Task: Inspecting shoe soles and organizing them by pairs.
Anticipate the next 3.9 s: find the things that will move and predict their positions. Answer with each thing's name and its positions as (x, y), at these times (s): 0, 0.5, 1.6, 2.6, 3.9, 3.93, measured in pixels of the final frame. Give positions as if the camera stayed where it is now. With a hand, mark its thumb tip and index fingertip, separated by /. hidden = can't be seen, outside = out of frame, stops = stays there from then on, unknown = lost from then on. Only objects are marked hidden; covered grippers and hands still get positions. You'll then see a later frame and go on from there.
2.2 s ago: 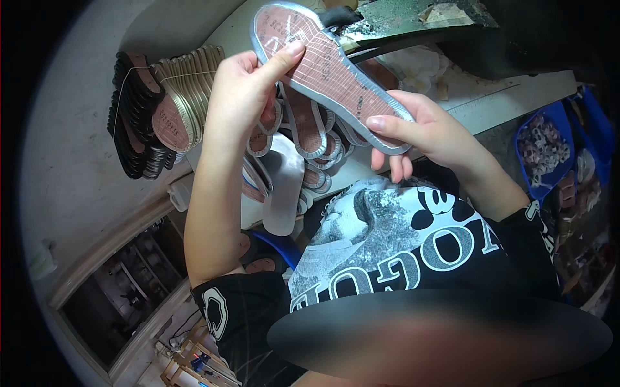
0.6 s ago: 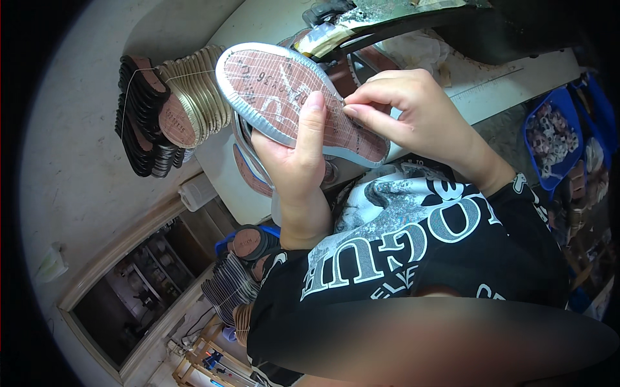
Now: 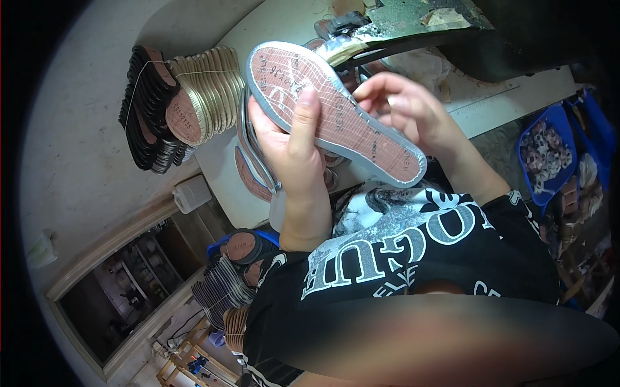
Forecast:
silver-edged pink insole with white handwritten 36: (331, 116) (338, 76) (311, 109) hidden (317, 126) (317, 126)
silver-edged pink insole: hidden hidden (261, 178) (323, 147) (332, 56) (328, 53)
left hand: (302, 91)/(281, 73) (303, 30)/(297, 36) (253, 167)/(232, 167) (288, 119)/(276, 86) (296, 6)/(295, 11) (294, 5)/(292, 12)
right hand: (387, 110)/(361, 105) (379, 108)/(369, 124) (349, 153)/(371, 150) (347, 148)/(320, 142) (371, 94)/(354, 108) (367, 88)/(349, 102)

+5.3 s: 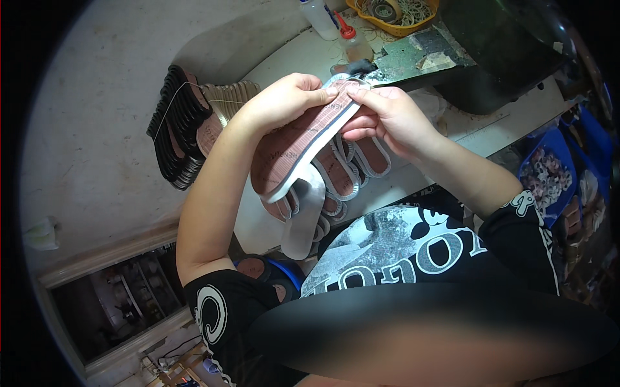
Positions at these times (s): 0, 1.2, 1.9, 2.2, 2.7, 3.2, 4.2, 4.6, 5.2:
silver-edged pink insole: (302, 140) (361, 130) (341, 100) (345, 96) (333, 96) (334, 103) (355, 136) (363, 132) (345, 105)
left hand: (335, 94)/(326, 107) (340, 74)/(321, 105) (343, 88)/(339, 86) (340, 77)/(318, 63) (331, 85)/(325, 80) (333, 91)/(322, 89) (348, 90)/(339, 119) (342, 110)/(330, 131) (317, 72)/(317, 96)
right hand: (354, 87)/(338, 101) (379, 154)/(371, 154) (358, 137)/(349, 144) (361, 124)/(349, 132) (365, 97)/(346, 112) (368, 92)/(349, 109) (357, 127)/(352, 122) (373, 125)/(367, 128) (374, 126)/(372, 146)

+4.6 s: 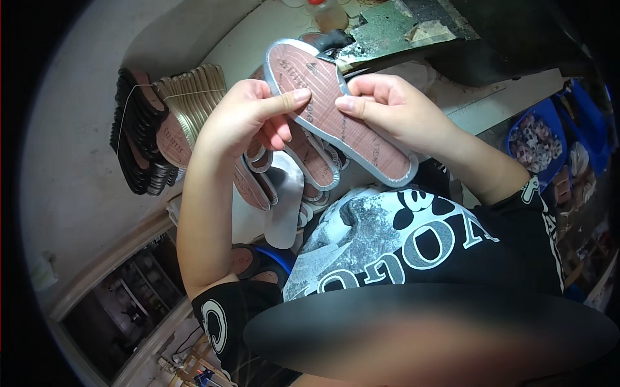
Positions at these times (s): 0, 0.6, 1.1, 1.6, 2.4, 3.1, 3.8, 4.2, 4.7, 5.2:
silver-edged pink insole: (334, 114) (311, 84) (289, 119) (287, 119) hidden hidden (297, 140) stops
silver-edged pink insole: (250, 184) (251, 184) (252, 184) (229, 212) (313, 180) (312, 126) (334, 73) (310, 49) (291, 63) (278, 108)
left hand: (306, 92)/(294, 117) (271, 50)/(275, 77) (256, 192)/(243, 194) (226, 202)/(216, 202) (262, 157)/(261, 115) (275, 86)/(275, 68) (287, 31)/(295, 34) (311, 47)/(294, 8) (310, 61)/(292, 49) (314, 70)/(298, 81)
right hand: (345, 107)/(338, 110) (345, 111)/(344, 133) (318, 167)/(312, 143) (328, 167)/(325, 162) (336, 130)/(295, 117) (349, 81)/(337, 121) (384, 132)/(371, 145) (340, 82)/(327, 107) (339, 64)/(315, 91) (341, 58)/(320, 84)

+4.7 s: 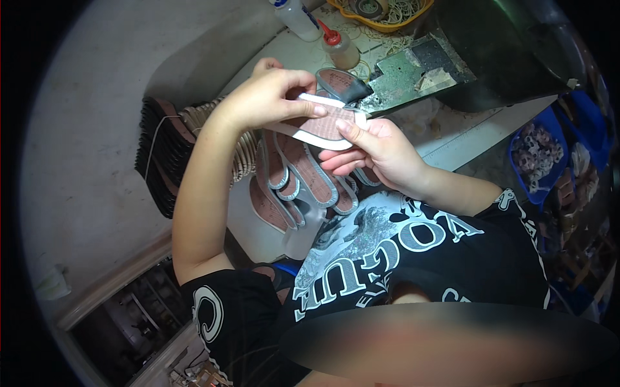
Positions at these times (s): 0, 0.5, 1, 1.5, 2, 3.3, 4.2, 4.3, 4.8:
silver-edged pink insole: (308, 121) (297, 152) (312, 167) (332, 166) (352, 175) (366, 147) (330, 121) (329, 120) (319, 112)
left hand: (322, 112)/(306, 98) (325, 119)/(312, 125) (332, 124)/(330, 133) (332, 113)/(333, 125) (354, 125)/(353, 142) (332, 103)/(321, 134) (324, 104)/(313, 95) (322, 102)/(305, 88) (320, 102)/(312, 86)
right hand: (345, 120)/(327, 139) (347, 113)/(330, 130) (347, 113)/(333, 122) (341, 107)/(330, 116) (366, 124)/(355, 137) (386, 183)/(374, 173) (353, 163)/(345, 170) (352, 158)/(343, 166) (351, 117)/(336, 135)

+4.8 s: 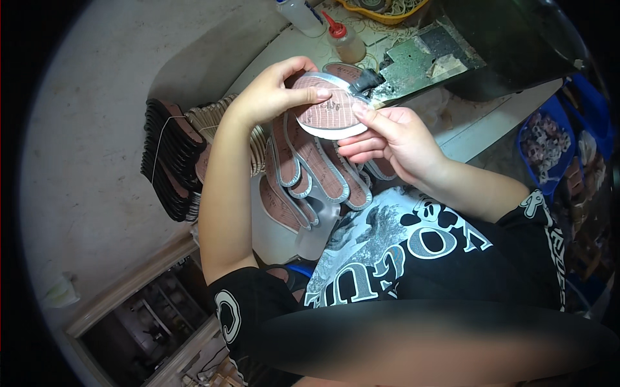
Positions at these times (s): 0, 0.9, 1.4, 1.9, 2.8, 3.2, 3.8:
silver-edged pink insole: (327, 106) (345, 150) (358, 139) (324, 139) (296, 164) stops
silver-edged pink insole: (280, 207) (280, 207) (280, 207) (250, 221) (205, 243) (293, 175) (332, 142)
left hand: (329, 95)/(319, 81) (336, 108)/(330, 130) (335, 113)/(322, 138) (273, 118)/(299, 141) (232, 249)/(224, 251) (274, 174)/(268, 145) (310, 123)/(288, 105)
right hand: (361, 108)/(347, 128) (351, 143)/(343, 138) (375, 153)/(366, 159) (354, 156)/(348, 168) (342, 196)/(334, 184) (322, 192)/(303, 168) (347, 134)/(352, 144)

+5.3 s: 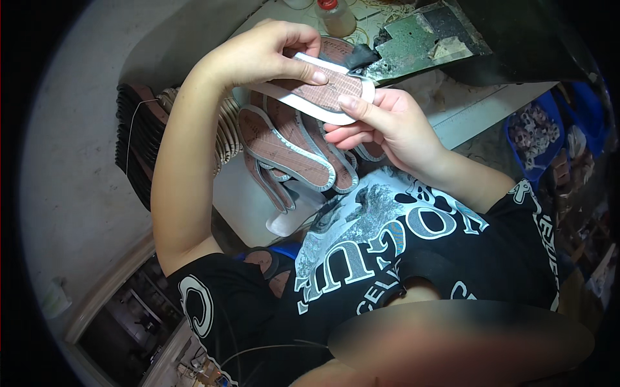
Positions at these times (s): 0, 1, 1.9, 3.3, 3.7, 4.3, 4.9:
silver-edged pink insole: (310, 85) (329, 148) (343, 110) (324, 106) (326, 140) (348, 124) (314, 148)
left hand: (319, 81)/(302, 66) (332, 74)/(324, 96) (329, 85)/(317, 74) (311, 99)/(301, 93) (331, 102)/(324, 110) (331, 107)/(320, 129) (228, 150)/(252, 165)
right hand: (350, 93)/(333, 115) (345, 74)/(332, 83) (359, 114)/(346, 116) (363, 102)/(346, 126) (347, 98)/(344, 117) (360, 128)/(354, 137) (360, 161)/(359, 170)

